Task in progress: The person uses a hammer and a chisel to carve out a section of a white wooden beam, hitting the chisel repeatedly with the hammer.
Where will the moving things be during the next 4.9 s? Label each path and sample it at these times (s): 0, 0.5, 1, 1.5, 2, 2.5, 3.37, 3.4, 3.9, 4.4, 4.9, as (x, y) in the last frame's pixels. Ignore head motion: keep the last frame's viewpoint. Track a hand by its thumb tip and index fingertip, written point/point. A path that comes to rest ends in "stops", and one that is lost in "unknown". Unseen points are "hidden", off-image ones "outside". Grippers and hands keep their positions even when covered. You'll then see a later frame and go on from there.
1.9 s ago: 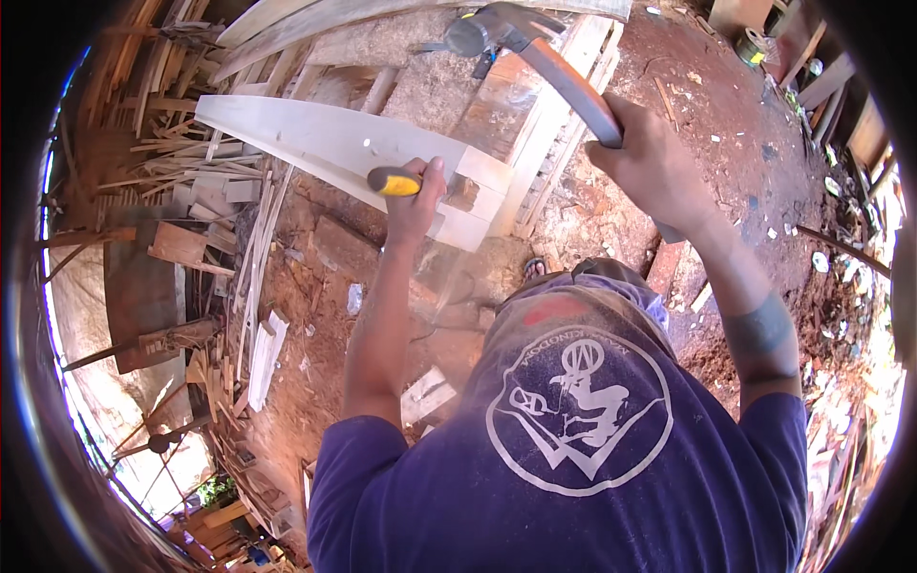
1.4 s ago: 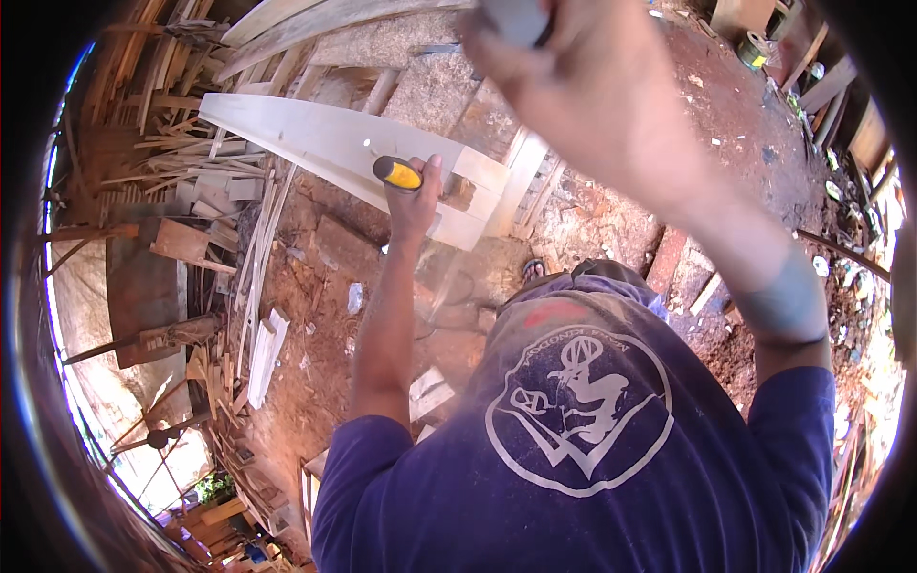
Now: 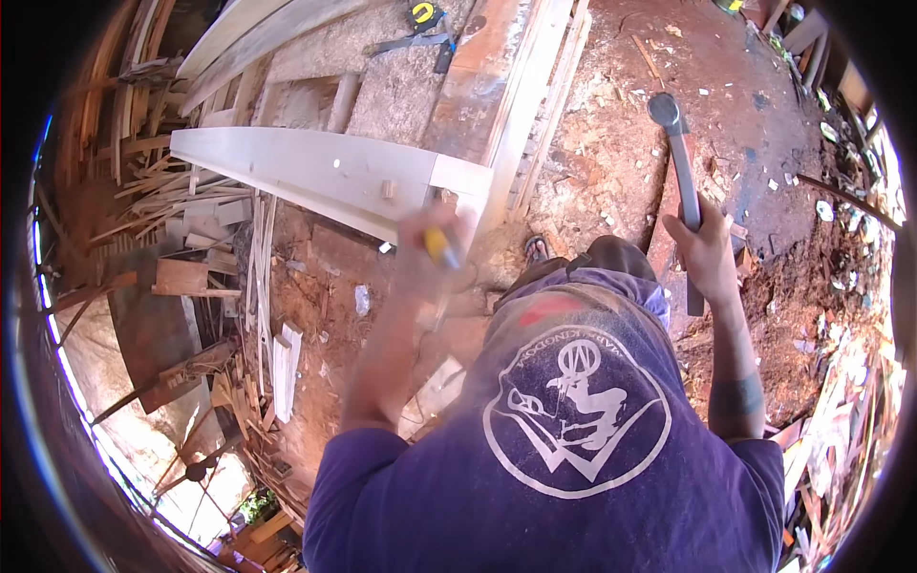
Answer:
claw hammer with orange and grey handle: (683, 179) (683, 250) (705, 324) (667, 316) (710, 349) (690, 355) (668, 332) (669, 333) (655, 324) (692, 357) (633, 316)
chisel with yellow and black handle: (437, 244) (547, 254) (550, 227) (542, 237) (540, 222) (536, 222) (308, 161) (284, 168) (542, 253) (541, 242) (539, 243)
left hand: (475, 214)/(462, 230) (547, 257)/(550, 243) (549, 234)/(553, 217) (546, 236)/(547, 228) (548, 233)/(539, 218) (542, 232)/(533, 215) (350, 149)/(345, 170) (324, 144)/(322, 167) (542, 257)/(546, 247) (540, 249)/(546, 236) (540, 248)/(541, 238)
right hand: (673, 215)/(679, 220) (655, 267)/(661, 276) (678, 322)/(679, 326) (636, 325)/(638, 329) (665, 336)/(663, 339) (652, 329)/(646, 337) (640, 338)/(643, 342) (641, 337)/(644, 341) (620, 327)/(623, 334) (659, 349)/(664, 351) (615, 331)/(617, 328)

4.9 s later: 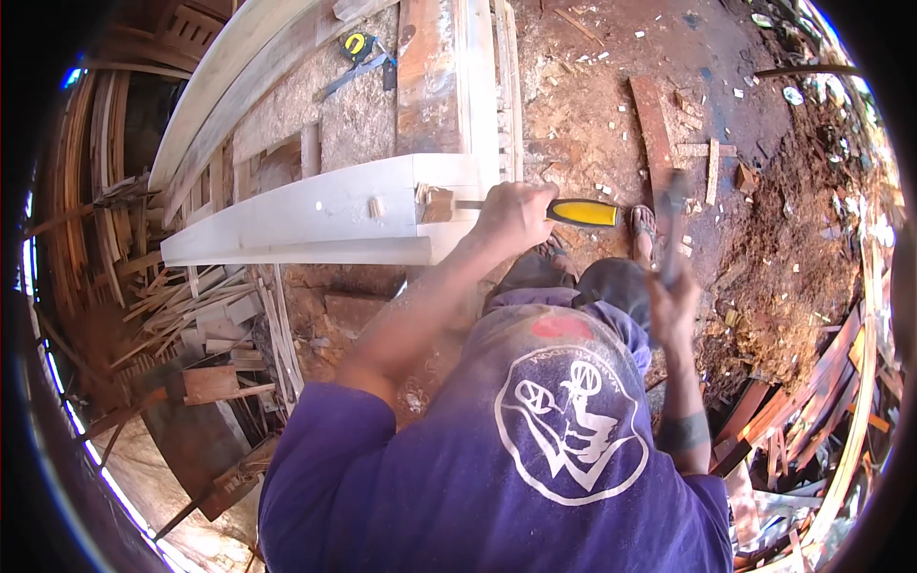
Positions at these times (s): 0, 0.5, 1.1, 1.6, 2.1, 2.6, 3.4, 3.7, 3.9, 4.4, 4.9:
claw hammer with orange and grey handle: (671, 251) (731, 271) (699, 275) (771, 308) (727, 319) (727, 347) (631, 298) (757, 352) (643, 301) (677, 310) (699, 305)
chisel with yellow and black handle: (549, 209) (549, 207) (549, 205) (549, 202) (523, 187) (552, 208) (558, 213) (559, 215) (552, 216) (545, 215) (538, 208)
left hand: (551, 215)/(549, 204) (550, 214)/(547, 203) (550, 215)/(545, 201) (549, 212)/(544, 199) (524, 189)/(516, 190) (554, 220)/(559, 201) (555, 223)/(558, 208) (553, 223)/(556, 211) (549, 225)/(549, 215) (551, 228)/(538, 212) (537, 222)/(532, 210)
right hand: (659, 274)/(660, 271) (692, 282)/(690, 283) (665, 281)/(664, 281) (741, 310)/(747, 313) (700, 323)/(706, 326) (695, 354)/(701, 358) (621, 330)/(623, 334) (722, 330)/(718, 338) (628, 331)/(631, 333) (654, 330)/(653, 334) (654, 319)/(659, 325)

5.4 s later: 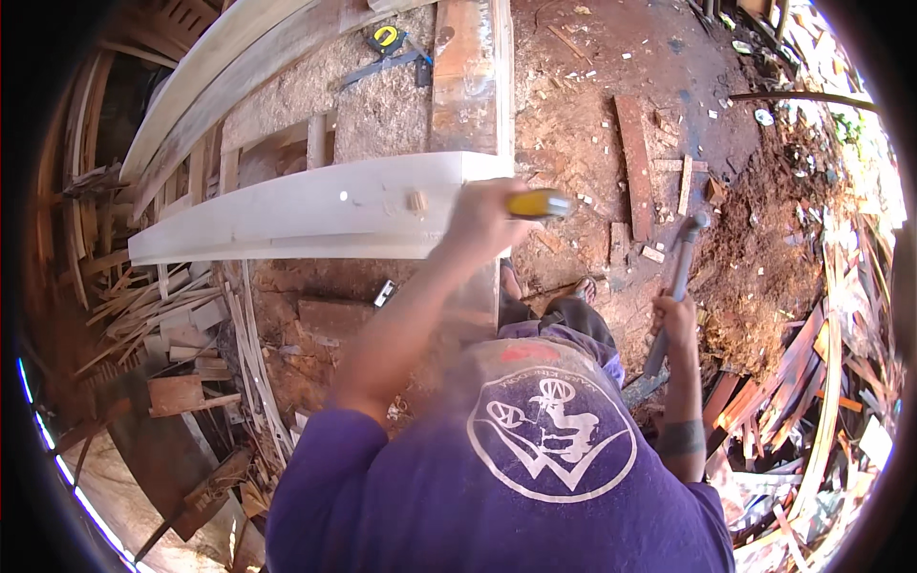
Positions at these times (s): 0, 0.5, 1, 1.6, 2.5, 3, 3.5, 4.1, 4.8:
claw hammer with orange and grey handle: (678, 279) (698, 258) (741, 256) (733, 249) (723, 233) (720, 233) (733, 256) (712, 242) (517, 122)
chisel with yellow and black handle: (521, 205) (400, 196) (498, 203) (406, 200) (395, 206) (400, 196) (364, 222) (429, 187) (422, 185)
left hand: (522, 203)/(517, 205) (439, 169)/(436, 187) (539, 205)/(532, 209) (443, 178)/(436, 194) (395, 181)/(395, 200) (432, 175)/(426, 194) (365, 190)/(370, 212) (455, 163)/(451, 177) (457, 162)/(454, 180)
right hand: (658, 299)/(661, 299) (683, 278)/(690, 279) (723, 272)/(728, 277) (718, 264)/(723, 270) (709, 251)/(715, 254) (707, 247)/(713, 253) (718, 266)/(722, 274) (697, 259)/(704, 263) (605, 200)/(626, 163)

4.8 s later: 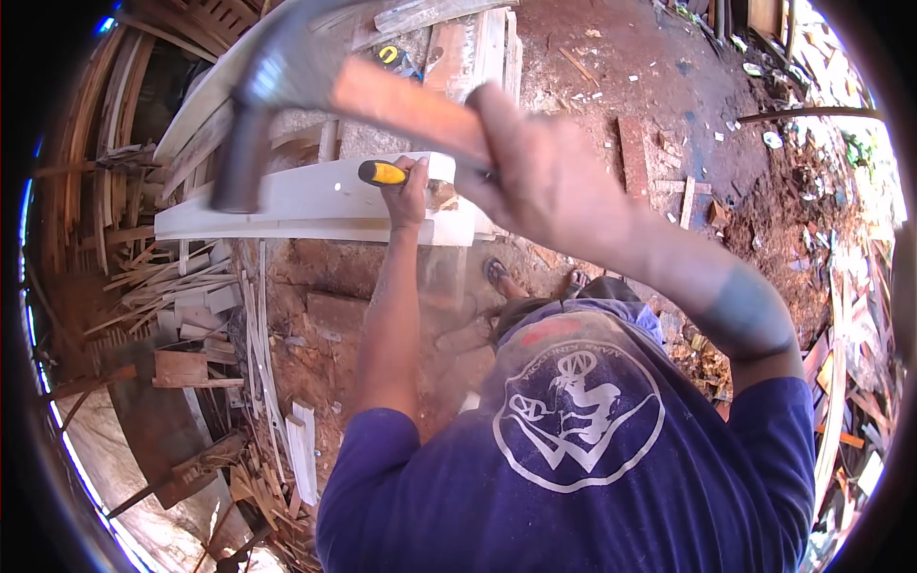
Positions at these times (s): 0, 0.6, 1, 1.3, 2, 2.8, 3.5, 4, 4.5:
claw hammer with orange and grey handle: (401, 109) (439, 145) (565, 139) (615, 159) (521, 30) (448, 147) (611, 143) (429, 40) (452, 156)
chisel with yellow and black handle: (394, 176) (398, 172) (401, 189) (411, 223) (398, 168) (410, 163) (394, 179) (402, 177) (408, 176)
left hand: (424, 159)/(421, 174) (429, 160)/(426, 172) (427, 180)/(425, 191) (436, 208)/(428, 214) (424, 156)/(417, 170) (431, 158)/(424, 165) (425, 169)/(419, 186) (430, 168)/(424, 185) (433, 169)/(424, 185)
right hand: (480, 161)/(497, 131) (500, 160)/(493, 146) (586, 182)/(589, 173) (616, 198)/(623, 190) (543, 69)/(560, 41) (491, 143)/(493, 124) (624, 184)/(630, 176) (466, 100)/(465, 63) (502, 169)/(499, 147)

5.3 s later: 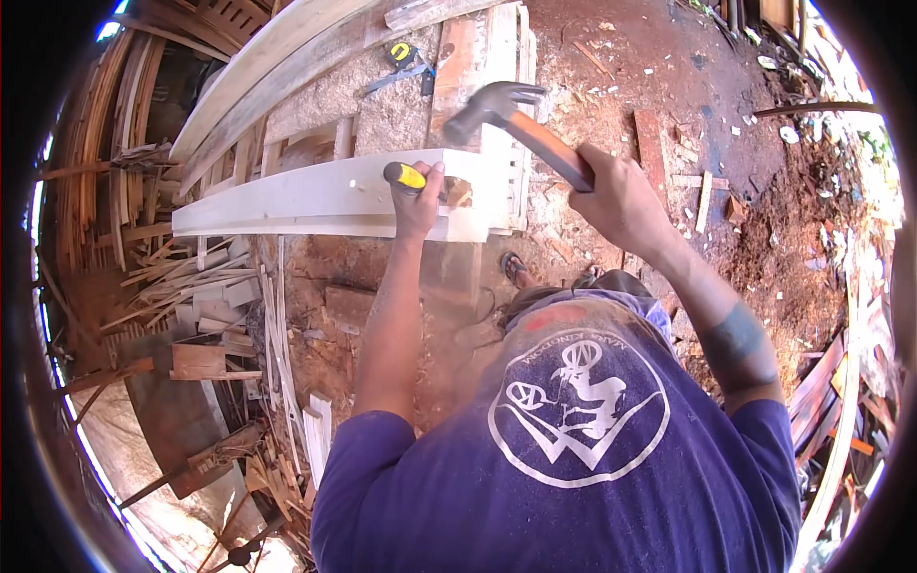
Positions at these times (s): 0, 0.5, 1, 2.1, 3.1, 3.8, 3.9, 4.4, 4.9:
claw hammer with orange and grey handle: (542, 143) (449, 141) (517, 128) (394, 33) (477, 154) (619, 166) (652, 196) (669, 255) (679, 269)
chisel with yellow and black handle: (413, 179) (412, 183) (421, 181) (410, 179) (415, 188) (416, 190) (420, 168) (400, 182) (541, 199)
left hand: (439, 167)/(432, 188) (439, 170)/(432, 188) (446, 181)/(442, 195) (437, 169)/(431, 192) (444, 170)/(437, 188) (445, 181)/(439, 195) (447, 163)/(441, 178) (442, 172)/(439, 180) (544, 206)/(547, 190)
right hand: (586, 176)/(587, 167) (508, 159)/(501, 140) (559, 174)/(560, 162) (485, 109)/(479, 73) (528, 158)/(524, 145) (626, 202)/(627, 185) (652, 233)/(654, 222) (652, 273)/(657, 274) (657, 284)/(662, 292)

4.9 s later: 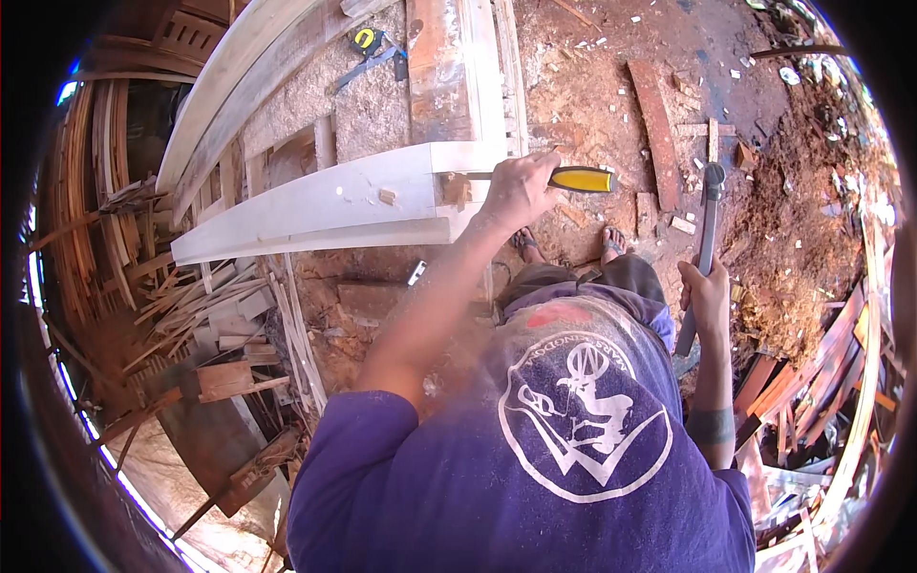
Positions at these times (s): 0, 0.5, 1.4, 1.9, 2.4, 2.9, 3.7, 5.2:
claw hammer with orange and grey handle: (706, 244) (691, 250) (728, 263) (761, 254) (759, 267) (679, 264) (691, 242) (695, 253)
chisel with yellow and black handle: (549, 178) (555, 187) (556, 173) (555, 173) (550, 176) (547, 180) (487, 187) (555, 183)
left hand: (553, 185)/(554, 167) (561, 195)/(559, 177) (562, 183)/(558, 163) (558, 186)/(554, 166) (551, 185)/(549, 167) (550, 189)/(542, 169) (490, 185)/(488, 183) (562, 193)/(562, 186)
right hand: (685, 262)/(690, 269) (671, 265)/(673, 270) (707, 257)/(708, 265) (725, 244)/(725, 250) (722, 252)/(723, 249) (663, 260)/(655, 261) (668, 254)/(673, 254) (678, 269)/(680, 257)

